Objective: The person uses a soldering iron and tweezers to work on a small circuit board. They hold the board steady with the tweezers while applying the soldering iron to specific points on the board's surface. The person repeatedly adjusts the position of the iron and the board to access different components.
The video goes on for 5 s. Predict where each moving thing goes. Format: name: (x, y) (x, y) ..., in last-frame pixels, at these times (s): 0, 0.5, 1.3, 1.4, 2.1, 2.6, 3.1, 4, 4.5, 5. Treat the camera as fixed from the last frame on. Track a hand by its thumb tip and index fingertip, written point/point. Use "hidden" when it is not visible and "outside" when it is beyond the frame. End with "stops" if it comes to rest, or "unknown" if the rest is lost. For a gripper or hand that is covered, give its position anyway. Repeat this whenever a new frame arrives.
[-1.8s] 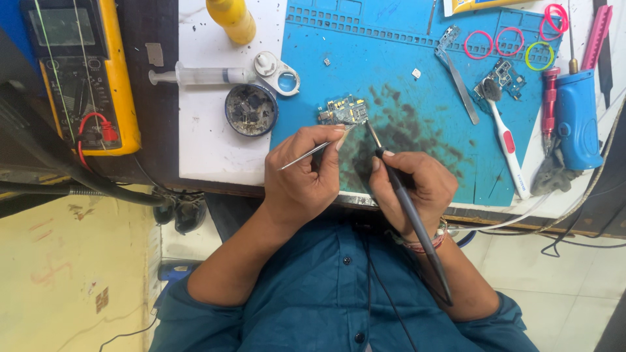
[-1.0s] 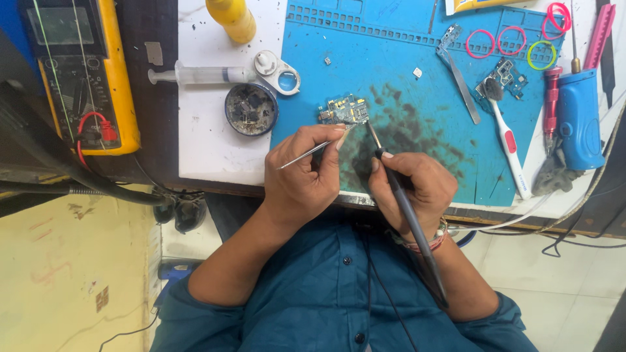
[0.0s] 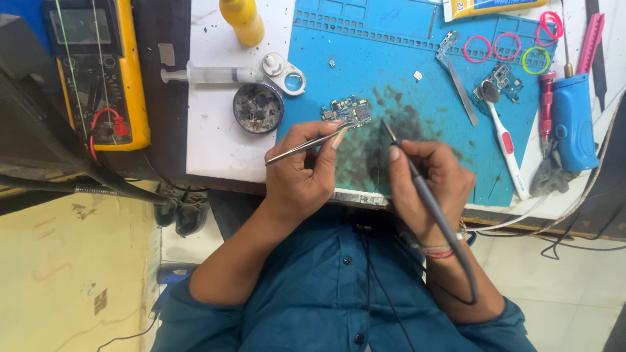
black soldering iron: (424, 192) (426, 194) (412, 195) (412, 195) (412, 196) (412, 196) (411, 196) (410, 197) stops
right hand: (392, 150)/(403, 146) (396, 157)/(404, 152) (382, 160)/(395, 156) (382, 160)/(394, 157) (383, 160)/(396, 157) (384, 160)/(396, 158) (384, 158)/(397, 158) (381, 161)/(395, 158) stops

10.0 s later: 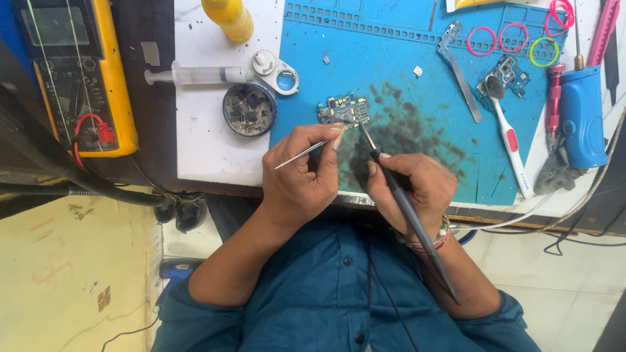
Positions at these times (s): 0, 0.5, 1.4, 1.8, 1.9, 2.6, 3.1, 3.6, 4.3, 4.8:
black soldering iron: (402, 199) (406, 199) (408, 199) (409, 198) (409, 199) (394, 203) (388, 204) (382, 205) stops
right hand: (372, 164)/(386, 160) (375, 162)/(389, 160) (377, 162)/(390, 159) (378, 162)/(391, 160) (378, 163)/(392, 160) (368, 168)/(381, 163) (364, 167)/(375, 163) (363, 166)/(370, 164) stops

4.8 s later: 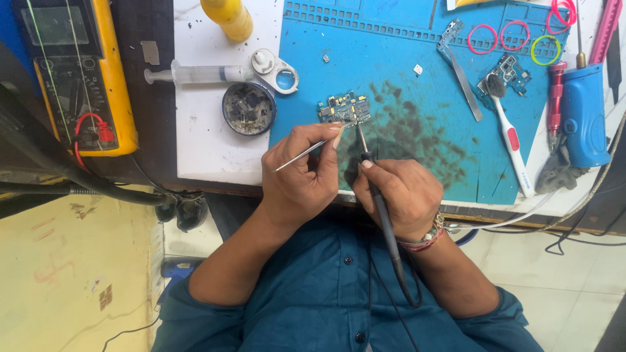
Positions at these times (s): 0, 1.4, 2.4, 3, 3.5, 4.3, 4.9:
black soldering iron: (381, 205) (380, 205) (410, 194) (424, 188) (404, 198) (398, 200) (397, 199)
right hand: (363, 166)/(367, 164) (362, 166)/(367, 164) (379, 158)/(391, 155) (387, 154)/(395, 150) (374, 161)/(387, 159) (370, 163)/(381, 161) (368, 164)/(380, 160)

